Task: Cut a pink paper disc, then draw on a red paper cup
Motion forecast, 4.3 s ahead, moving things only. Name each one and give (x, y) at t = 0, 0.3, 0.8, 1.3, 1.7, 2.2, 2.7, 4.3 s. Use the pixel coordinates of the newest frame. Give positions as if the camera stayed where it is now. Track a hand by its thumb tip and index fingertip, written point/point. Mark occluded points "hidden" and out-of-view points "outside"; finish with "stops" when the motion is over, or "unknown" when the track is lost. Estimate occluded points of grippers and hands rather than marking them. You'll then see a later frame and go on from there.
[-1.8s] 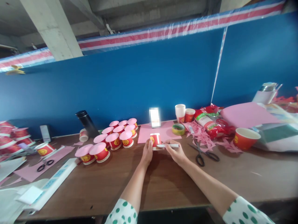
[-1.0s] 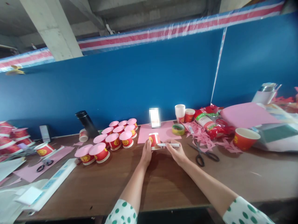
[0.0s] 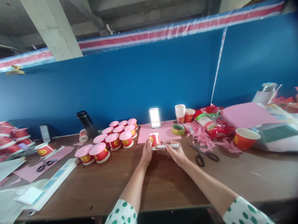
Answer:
right hand: (166, 144)/(164, 147) (167, 143)/(165, 147) (167, 142)/(166, 144) (166, 143)/(165, 146) (166, 143)/(165, 146) (170, 140)/(167, 138) (165, 148)/(161, 140) (166, 147)/(162, 140)

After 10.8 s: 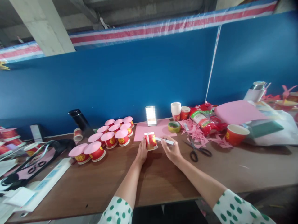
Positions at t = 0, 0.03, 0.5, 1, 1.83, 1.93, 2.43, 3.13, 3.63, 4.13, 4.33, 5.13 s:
left hand: (145, 139)/(148, 137) (145, 139)/(149, 137) (146, 138)/(149, 137) (146, 140)/(147, 137) (143, 137)/(145, 134) (143, 137)/(144, 134) (148, 138)/(149, 135) (151, 140)/(151, 136) stops

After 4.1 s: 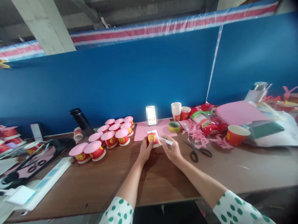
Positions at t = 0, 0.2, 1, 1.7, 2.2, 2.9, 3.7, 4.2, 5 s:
left hand: (152, 140)/(151, 136) (152, 140)/(151, 136) (152, 140)/(151, 136) (152, 139)/(152, 136) (152, 140)/(151, 136) (152, 140)/(152, 136) (151, 139)/(151, 137) (150, 139)/(150, 136) (146, 138)/(147, 134)

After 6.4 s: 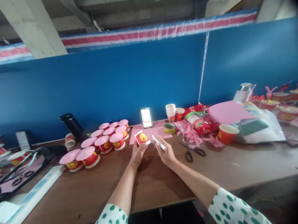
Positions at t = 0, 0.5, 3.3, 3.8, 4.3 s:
white marker pen: (159, 143) (159, 144) (155, 148) (158, 146) (159, 148)
right hand: (157, 144)/(154, 137) (156, 145)/(152, 141) (152, 148)/(152, 153) (155, 146)/(154, 149) (154, 148)/(152, 148)

